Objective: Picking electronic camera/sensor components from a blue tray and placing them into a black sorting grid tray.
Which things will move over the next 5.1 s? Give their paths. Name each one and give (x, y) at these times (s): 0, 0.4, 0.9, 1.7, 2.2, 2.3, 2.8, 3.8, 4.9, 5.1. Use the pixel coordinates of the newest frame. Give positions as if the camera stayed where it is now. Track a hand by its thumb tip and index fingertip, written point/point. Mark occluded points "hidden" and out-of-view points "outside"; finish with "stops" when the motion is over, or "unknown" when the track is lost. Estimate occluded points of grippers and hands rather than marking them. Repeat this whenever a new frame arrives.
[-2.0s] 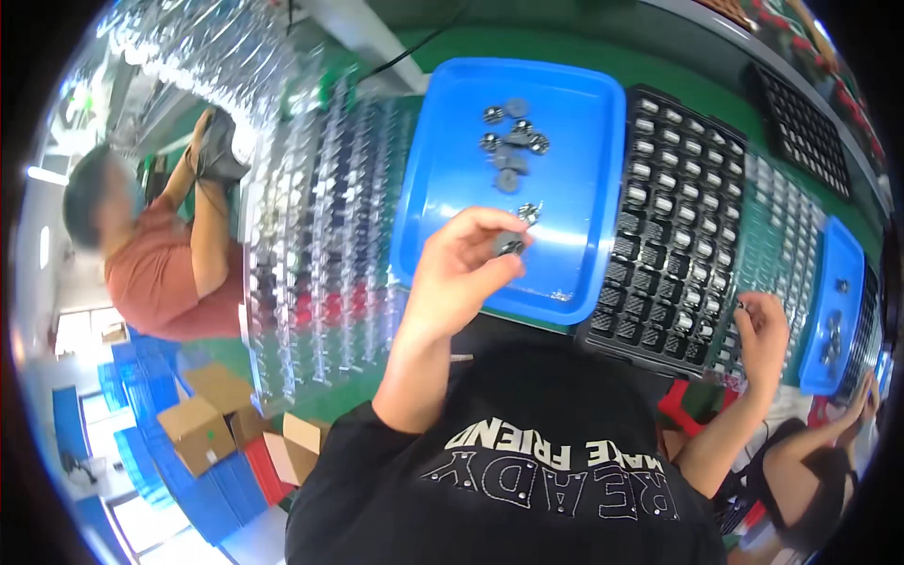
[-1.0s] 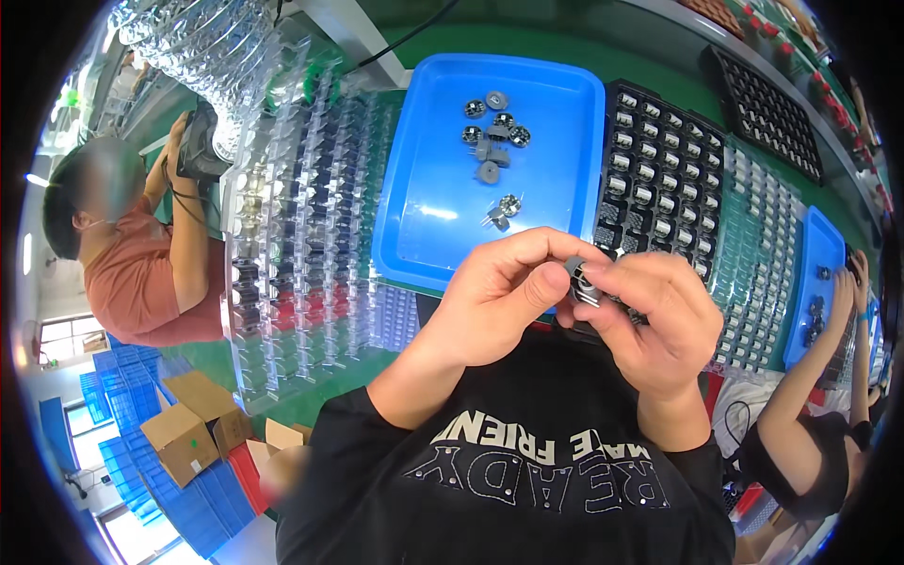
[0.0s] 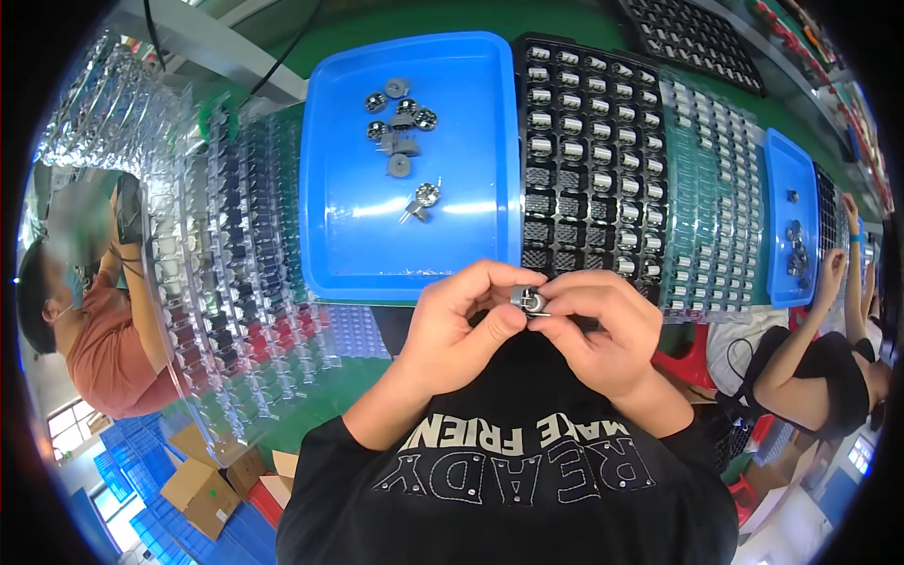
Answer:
gray round pronged component: (525, 298) (613, 239) (622, 241) stops
gray round pronged component: (417, 210) (422, 202) (409, 180) (453, 226) (470, 267) (471, 247) (521, 263) hidden (573, 204) (573, 204)
gray round pronged component: (427, 195) (427, 195) (427, 195) (427, 195) (427, 195) (427, 195) (427, 195) hidden (464, 207) (505, 231)
small silver cylinder: hidden hidden hidden hidden (726, 199) (716, 200) (535, 276) hidden hidden hidden
small silver cylinder: hidden hidden hidden hidden hidden hidden hidden hidden (705, 140) (653, 189)
left hand: (524, 307)/(533, 276) (434, 209)/(423, 181) (393, 200)/(409, 175) (444, 230)/(473, 202) (472, 274)/(482, 246) (469, 260)/(478, 224) (520, 280)/(532, 226) (469, 188)/(469, 150) (474, 215)/(474, 168) (509, 253)/(508, 200)
right hand: (533, 319)/(553, 301) (621, 251)/(626, 247) (719, 203)/(735, 196) (729, 200)/(730, 193) (731, 200)/(730, 193) (716, 205)/(717, 195) (525, 296)/(536, 258) (589, 182)/(588, 175) (712, 139)/(708, 130) (660, 192)/(659, 167)

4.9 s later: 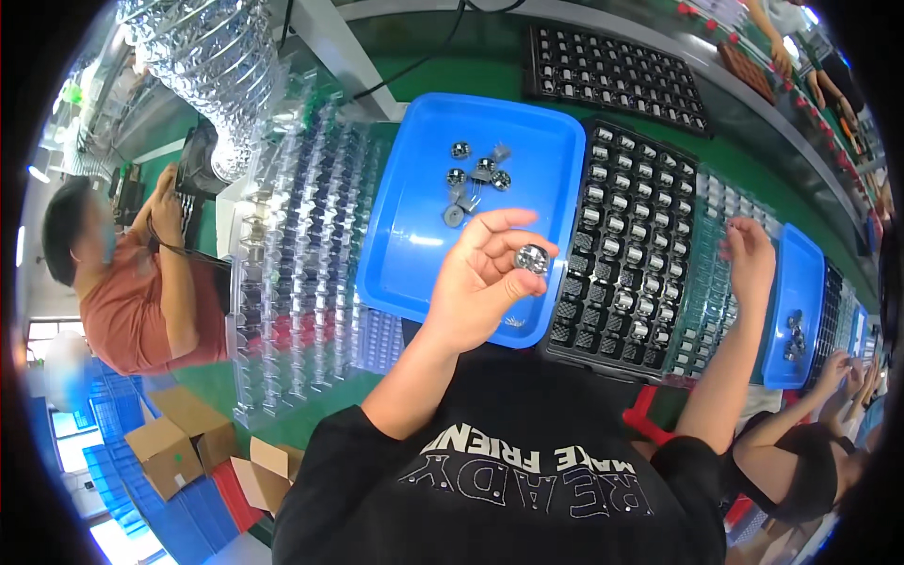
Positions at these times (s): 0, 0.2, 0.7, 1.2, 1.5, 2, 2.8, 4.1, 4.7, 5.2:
gray round pronged component: (531, 260) (557, 285) (565, 300) (633, 249) (596, 255) (588, 251) stops
gray round pronged component: (453, 216) (453, 216) (453, 216) (453, 216) (442, 223) (418, 234) (515, 252) (569, 297) (567, 307) (631, 277)
small silver cylinder: (726, 233) (672, 271) (576, 311) hidden hidden hidden hidden hidden hidden hidden
left hand: (534, 268)/(539, 230) (553, 303)/(560, 261) (562, 314)/(578, 269) (477, 233)/(468, 193) (449, 232)/(442, 198) (420, 229)/(426, 217) (487, 242)/(516, 218) (561, 316)/(575, 264) (562, 325)/(568, 286) (468, 290)/(464, 256)
right hand: (732, 233)/(730, 224) (677, 275)/(680, 255) (568, 324)/(583, 292) (630, 262)/(636, 256) (605, 258)/(608, 256) (706, 243)/(717, 236) (740, 264)/(745, 263) (586, 314)/(599, 292) (570, 327)/(591, 308) (632, 291)/(640, 288)

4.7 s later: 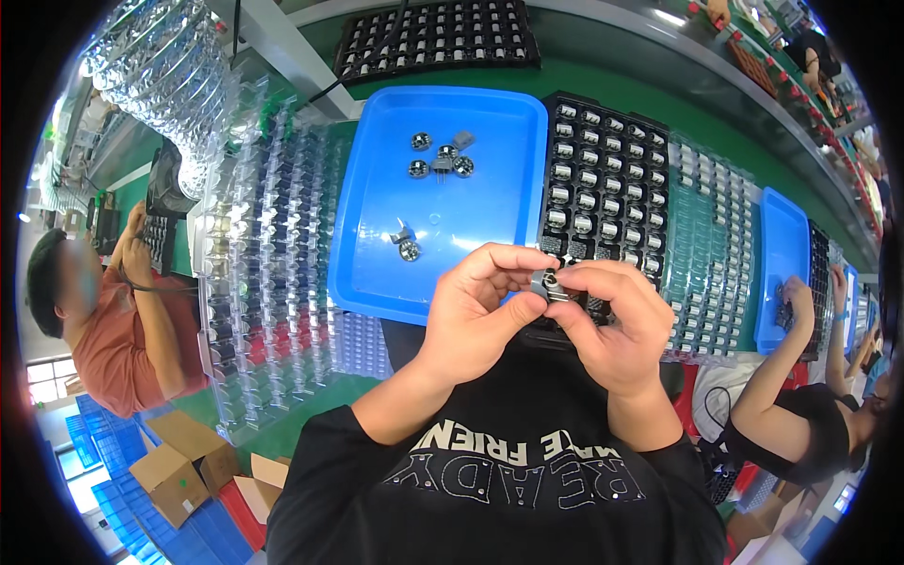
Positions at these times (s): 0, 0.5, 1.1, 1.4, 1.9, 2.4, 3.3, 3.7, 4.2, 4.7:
gray round pronged component: (545, 282) (610, 247) (544, 244) stops
gray round pronged component: (408, 250) (408, 250) (400, 245) (418, 232) (431, 249) (502, 245) (518, 295) (523, 297) (607, 265) (599, 253)
gray round pronged component: (403, 234) (403, 234) (403, 234) (403, 234) (403, 234) (403, 234) (403, 234) (403, 234) (431, 220) (444, 229)
small silver cylinder: hidden hidden hidden hidden hidden (640, 231) (529, 302) (536, 300) hidden hidden
left hand: (541, 302)/(544, 260) (444, 278)/(436, 243) (406, 251)/(405, 228) (421, 245)/(416, 214) (434, 254)/(433, 226) (496, 262)/(507, 216) (512, 307)/(523, 267) (517, 310)/(518, 272) (431, 225)/(432, 209) (439, 240)/(439, 220)
right hand: (550, 303)/(570, 281) (613, 261)/(620, 258) (671, 191)/(681, 182) (699, 188)/(709, 191) (688, 193)/(690, 186) (648, 231)/(646, 210) (540, 308)/(539, 281) (545, 313)/(556, 301) (622, 267)/(625, 262) (715, 211)/(729, 209)

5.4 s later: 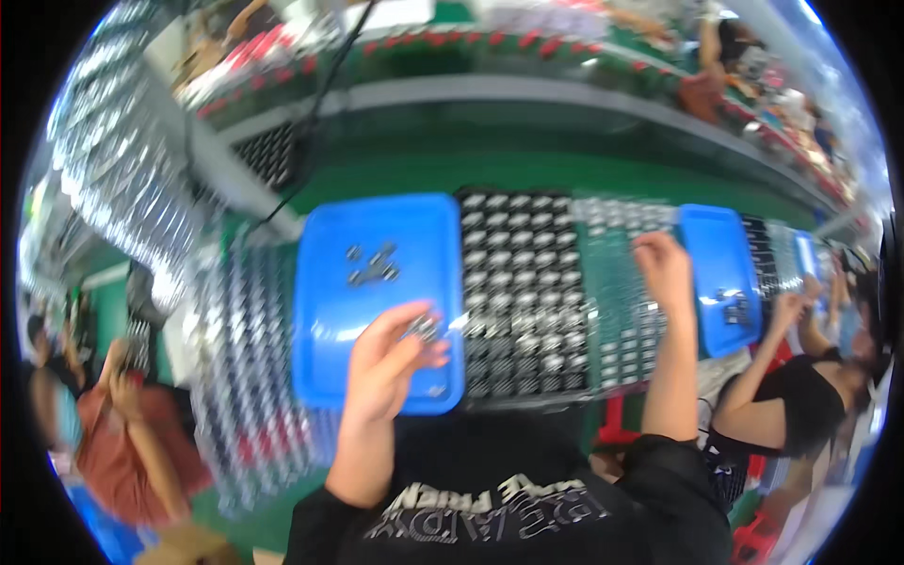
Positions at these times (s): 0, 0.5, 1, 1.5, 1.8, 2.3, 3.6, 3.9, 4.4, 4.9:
gray round pronged component: (422, 329) (461, 341) (456, 341) (458, 353) (482, 345) (548, 321) hidden hidden hidden hidden
gray round pronged component: hidden (354, 279) (354, 279) (354, 279) (354, 279) hidden (364, 299) (386, 316) (475, 319) (481, 339)
small silver cylinder: (637, 244) (480, 346) (475, 345) hidden hidden hidden hidden hidden hidden hidden
small silver cylinder: hidden hidden hidden hidden hidden hidden hidden hidden (618, 257) (498, 343)
left hand: (416, 337)/(423, 306) (462, 351)/(469, 310) (461, 355)/(465, 317) (445, 359)/(446, 330) (469, 358)/(462, 329) (385, 276)/(386, 253) (359, 301)/(359, 277) (382, 318)/(379, 287) (463, 322)/(479, 290) (474, 351)/(467, 292)
right hand: (641, 252)/(639, 245) (482, 355)/(487, 325) (474, 357)/(479, 331) (466, 372)/(471, 344) (480, 367)/(490, 351) (563, 324)/(567, 318) (625, 244)/(635, 242) (630, 245)/(635, 240) (627, 252)/(626, 240) (492, 356)/(506, 320)

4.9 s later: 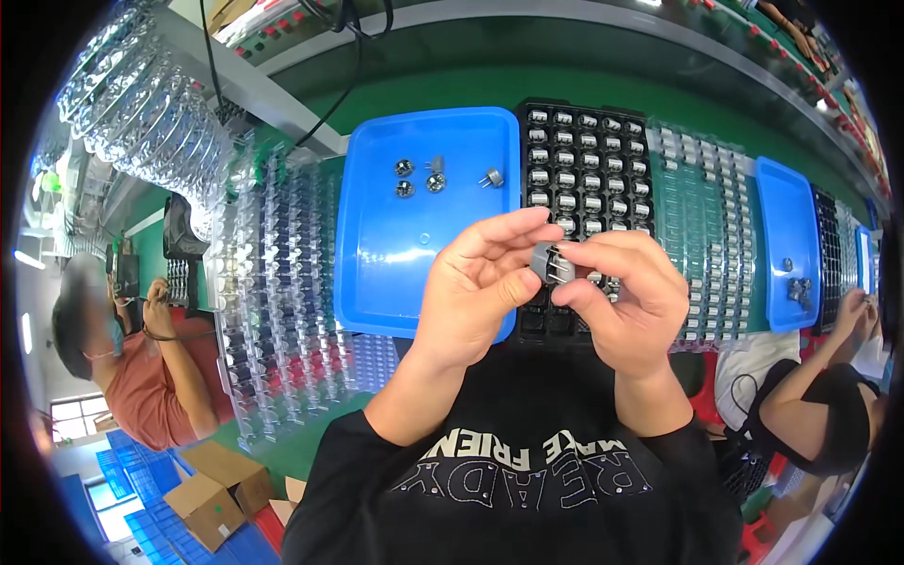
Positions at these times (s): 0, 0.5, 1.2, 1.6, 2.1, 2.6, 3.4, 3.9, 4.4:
gray round pronged component: (545, 263) (538, 267) (575, 265) (560, 285) hidden hidden hidden hidden hidden
gray round pronged component: (493, 178) (493, 178) (493, 178) (480, 187) (463, 200) (450, 232) (460, 239) (485, 243) (494, 259)
small silver cylinder: hidden hidden hidden hidden hidden hidden hidden (568, 243) (501, 270)
left hand: (534, 279)/(529, 209) (531, 288)/(528, 230) (484, 208)/(485, 167) (488, 196)/(482, 180) (476, 209)/(465, 189) (461, 243)/(454, 217) (456, 245)/(457, 222) (467, 257)/(481, 209) (483, 282)/(488, 231)
right hand: (553, 286)/(573, 246) (536, 296)/(558, 253) (596, 267)/(598, 263) (571, 289)/(574, 278) unknown

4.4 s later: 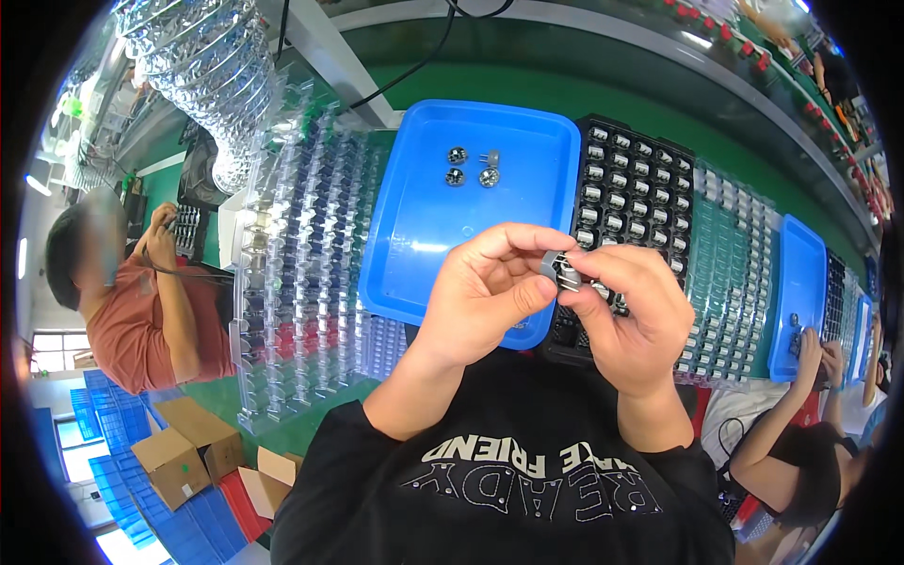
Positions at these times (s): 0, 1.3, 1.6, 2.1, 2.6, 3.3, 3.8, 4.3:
gray round pronged component: (555, 266) (572, 285) (572, 285) hidden hidden hidden hidden hidden
gray round pronged component: (490, 158) (492, 180) (471, 198) (529, 238) (571, 279) (573, 282) (574, 292) (611, 290)
small silver cylinder: hidden hidden hidden hidden (614, 281) (585, 294) (585, 304) hidden
left hand: (549, 287)/(558, 237) (498, 194)/(488, 171) (487, 201)/(493, 187) (529, 262)/(535, 213) (584, 311)/(585, 256) (580, 319)/(581, 265) (581, 330)/(582, 274) (553, 286)/(547, 242)
right hand: (562, 286)/(579, 256) (627, 257)/(633, 242) (693, 189)/(707, 191) (716, 204)/(717, 195) (625, 283)/(623, 261) (576, 305)/(594, 279) (579, 311)/(594, 290) (630, 308)/(634, 302)

